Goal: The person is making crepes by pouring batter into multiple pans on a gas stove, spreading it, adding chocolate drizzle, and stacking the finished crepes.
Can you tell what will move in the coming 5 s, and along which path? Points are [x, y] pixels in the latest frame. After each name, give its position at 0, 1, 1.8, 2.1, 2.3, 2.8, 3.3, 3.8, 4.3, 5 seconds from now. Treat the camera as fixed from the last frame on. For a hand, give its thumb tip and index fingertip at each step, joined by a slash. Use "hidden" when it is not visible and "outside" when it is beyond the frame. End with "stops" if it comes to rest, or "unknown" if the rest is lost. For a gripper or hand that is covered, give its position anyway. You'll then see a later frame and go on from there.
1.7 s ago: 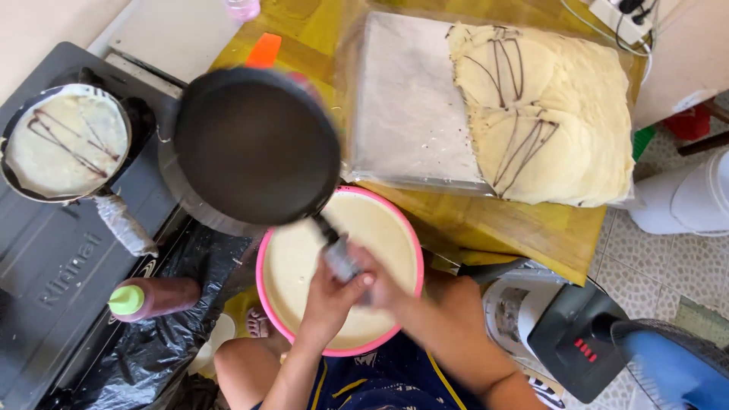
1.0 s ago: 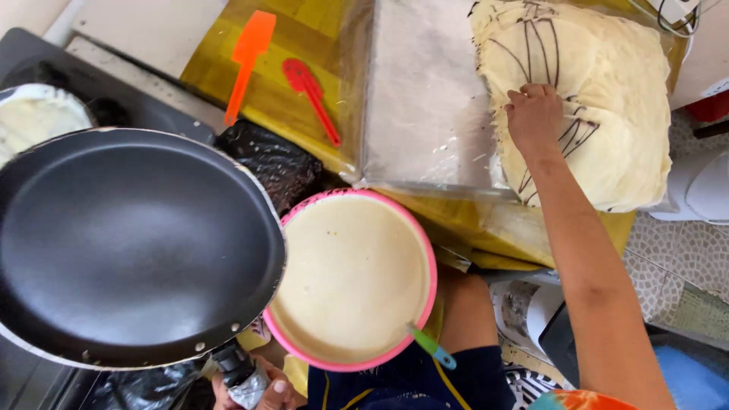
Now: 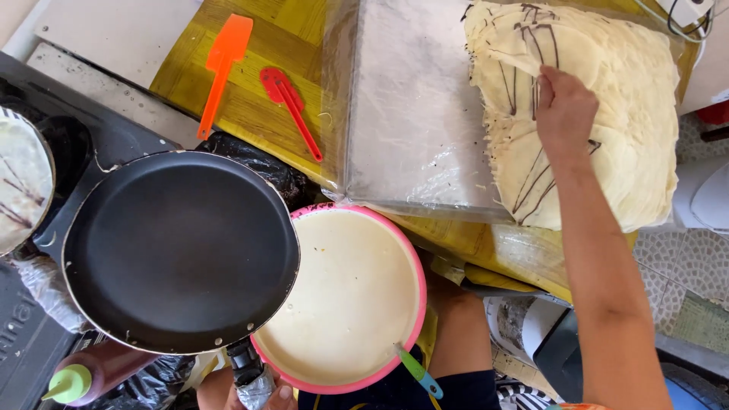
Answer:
black frying pan with wrapped handle: [181, 252] [489, 20] [496, 22] [502, 20] [497, 19] [512, 11] [549, 5] outside outside [224, 405]
squeeze bottle of chocolate with green cap: [100, 369] [100, 369] [100, 369] [100, 369] [100, 369] [100, 369] [100, 369] [100, 369] [100, 369] outside
crepe with chocolate drizzle: [518, 77] [522, 77] [527, 78] [528, 76] [525, 80] [537, 77] [563, 99] [510, 75] stops
left hand: [286, 374]/[283, 359] [502, 48]/[488, 21] [496, 45]/[490, 33] [501, 44]/[500, 26] [503, 48]/[501, 19] [513, 54]/[512, 33] [547, 54]/[554, 13] [474, 107]/[456, 76] outside outside
right hand: [537, 82]/[536, 74] [533, 39]/[532, 40] [542, 35]/[530, 29] unknown

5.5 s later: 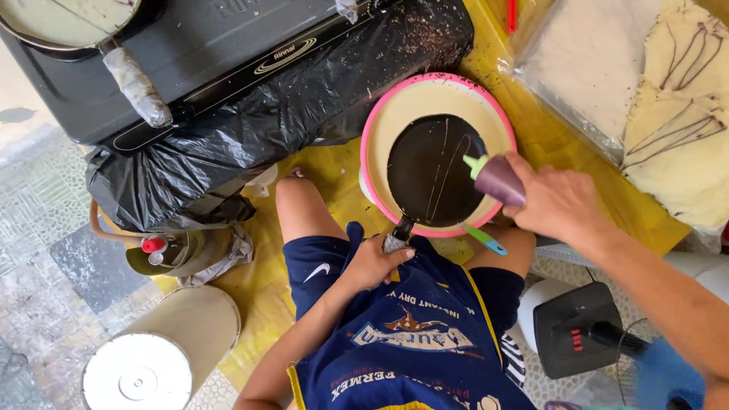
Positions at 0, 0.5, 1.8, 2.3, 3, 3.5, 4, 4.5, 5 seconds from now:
black frying pan with wrapped handle: [437, 171] [412, 147] [401, 152] [424, 136] [415, 112] [442, 109] [475, 165] [492, 159] [441, 140]
squeeze bottle of chocolate with green cap: [501, 181] [455, 138] [300, 73] stops
ladle with green and blue handle: [481, 237] [481, 237] [490, 218] [533, 187] [507, 140] [521, 155] [518, 170] [540, 171] [533, 185]
left hand: [413, 251]/[396, 256] [397, 239]/[382, 243] [375, 236]/[356, 251] [377, 198]/[348, 198] [391, 175]/[382, 192] [421, 207]/[414, 215] [439, 214]/[422, 225] [440, 236]/[421, 239] [393, 210]/[368, 207]
right hand: [502, 219]/[501, 165] [463, 185]/[457, 128] [467, 225]/[469, 234] [570, 215]/[574, 216] [551, 198]/[551, 176] [579, 222]/[574, 199] [547, 227]/[559, 204] [568, 236]/[582, 216] [554, 233]/[565, 214]

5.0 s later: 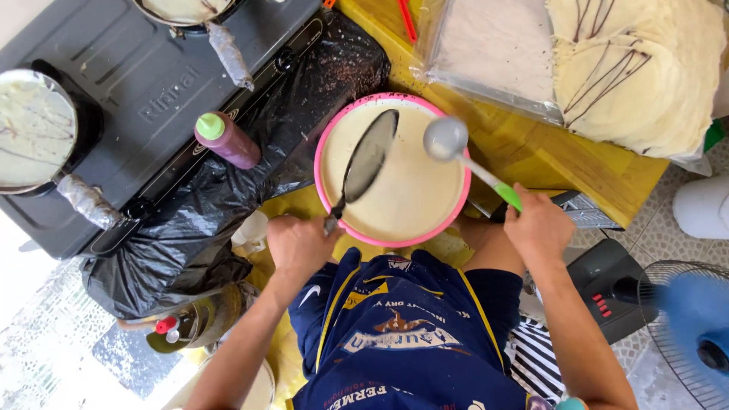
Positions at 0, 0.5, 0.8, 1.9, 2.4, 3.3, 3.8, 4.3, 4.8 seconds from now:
black frying pan with wrapped handle: [370, 156] [380, 158] [361, 147] outside outside outside stops
black frying pan with wrapped handle: [188, 7] [188, 7] [188, 7] outside outside outside [265, 69] [157, 140] outside
ladle with green and blue handle: [476, 169] [450, 208] [450, 230] stops
crepe with chocolate drizzle: [188, 7] [188, 7] [188, 7] outside [637, 1] [588, 19] [588, 19] [588, 19] hidden
left hand: [344, 233]/[323, 236] [311, 218]/[314, 229] [343, 223]/[325, 233] [239, 30]/[252, 49] [206, 34]/[239, 50] [427, 165]/[402, 128] unknown
right hand: [511, 208]/[516, 186] [480, 233]/[471, 221] [460, 239]/[460, 234] [426, 33]/[398, 25] [593, 112]/[613, 100] [441, 129]/[424, 148] [567, 76]/[588, 75] [621, 52]/[626, 54] [298, 189]/[303, 119]

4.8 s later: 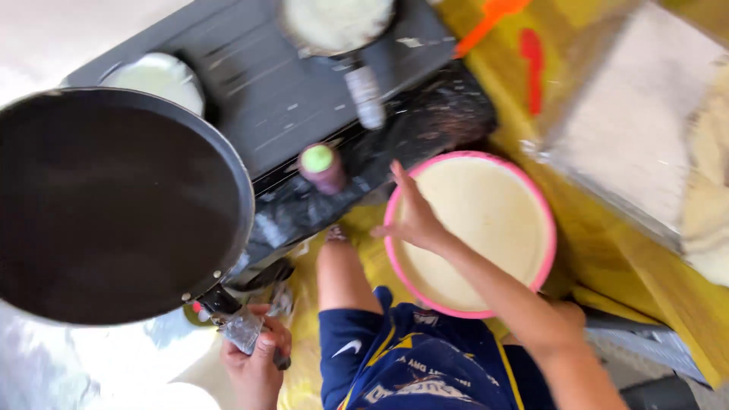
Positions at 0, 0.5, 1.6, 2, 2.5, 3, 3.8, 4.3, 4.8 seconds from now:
black frying pan with wrapped handle: [114, 205] [327, 243] [171, 219] [222, 186] [399, 245] [448, 236] [431, 177] [362, 195] [414, 232]
squeeze bottle of chocolate with green cap: [323, 169] [430, 263] [342, 178] [302, 178] stops
left hand: [269, 338]/[269, 311] [342, 338]/[338, 357] [274, 331]/[279, 349] [285, 296]/[314, 278] [191, 296]/[166, 303] [224, 297]/[217, 302] [214, 298]/[190, 302] [430, 366]/[432, 337] [386, 329]/[369, 347]
right hand: [373, 233]/[398, 164] [404, 286]/[420, 222] [333, 189]/[359, 150] [309, 268]/[297, 260] [417, 236]/[399, 224] [464, 237]/[449, 222] [471, 234]/[452, 238] [464, 305]/[420, 313] [514, 300]/[517, 318]

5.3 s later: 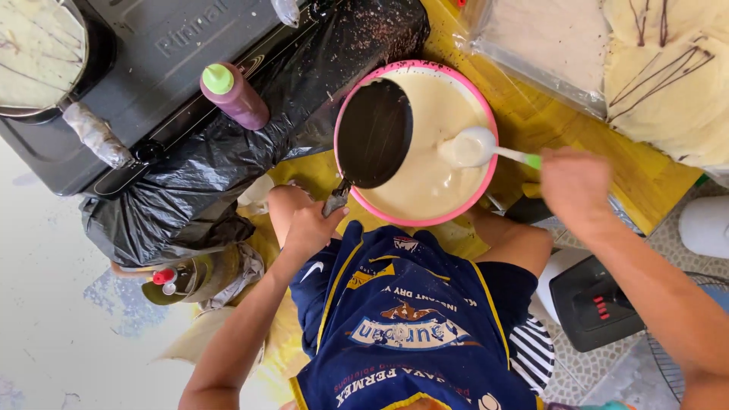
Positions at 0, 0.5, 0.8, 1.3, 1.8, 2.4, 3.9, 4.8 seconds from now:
black frying pan with wrapped handle: [374, 133] [401, 122] [378, 102] [396, 90] [442, 134] [464, 133] [381, 114] outside
black frying pan with wrapped handle: [30, 51] [30, 51] [30, 51] [30, 51] [30, 51] [30, 51] [30, 51] outside
ladle with green and blue handle: [503, 153] [466, 155] [466, 120] [474, 140] [477, 143] [495, 148] [468, 216] [468, 216]
crepe with chocolate drizzle: [32, 51] [32, 51] [32, 51] [32, 51] [32, 51] [32, 51] [32, 51] outside
left hand: [351, 210]/[329, 227] [367, 183]/[359, 201] [357, 169]/[353, 191] [396, 189]/[398, 203] [406, 195]/[394, 214] [410, 213]/[400, 229] [358, 201]/[357, 184] [95, 118]/[124, 136]
right hand: [549, 172]/[552, 171] [521, 198]/[519, 169] [530, 173]/[521, 145] [543, 192]/[529, 165] [517, 196]/[522, 167] [528, 205]/[537, 176] [320, 210]/[308, 196] [470, 93]/[429, 83]

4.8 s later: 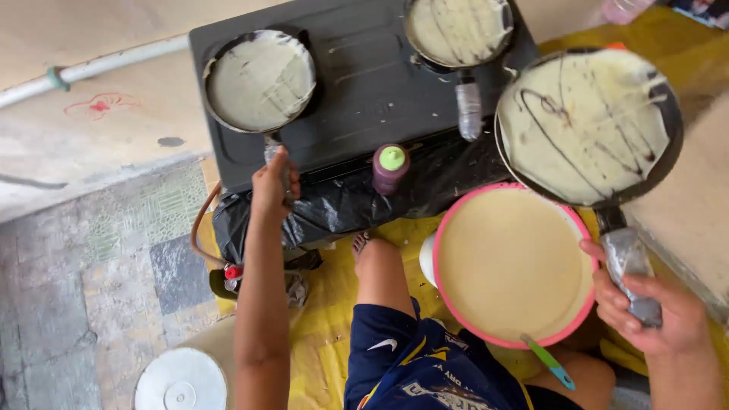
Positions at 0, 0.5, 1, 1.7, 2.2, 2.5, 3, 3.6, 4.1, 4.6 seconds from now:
black frying pan with wrapped handle: [260, 82] hidden hidden [273, 97] stops
black frying pan with wrapped handle: [589, 128] outside outside [364, 126] [709, 111] outside outside outside [452, 88] [219, 208]
crepe with chocolate drizzle: [583, 128] outside outside outside outside outside outside outside stops
right hand: [631, 280]/[585, 247] outside outside [441, 274]/[434, 298] outside outside outside outside [595, 281]/[593, 264] [363, 183]/[408, 149]

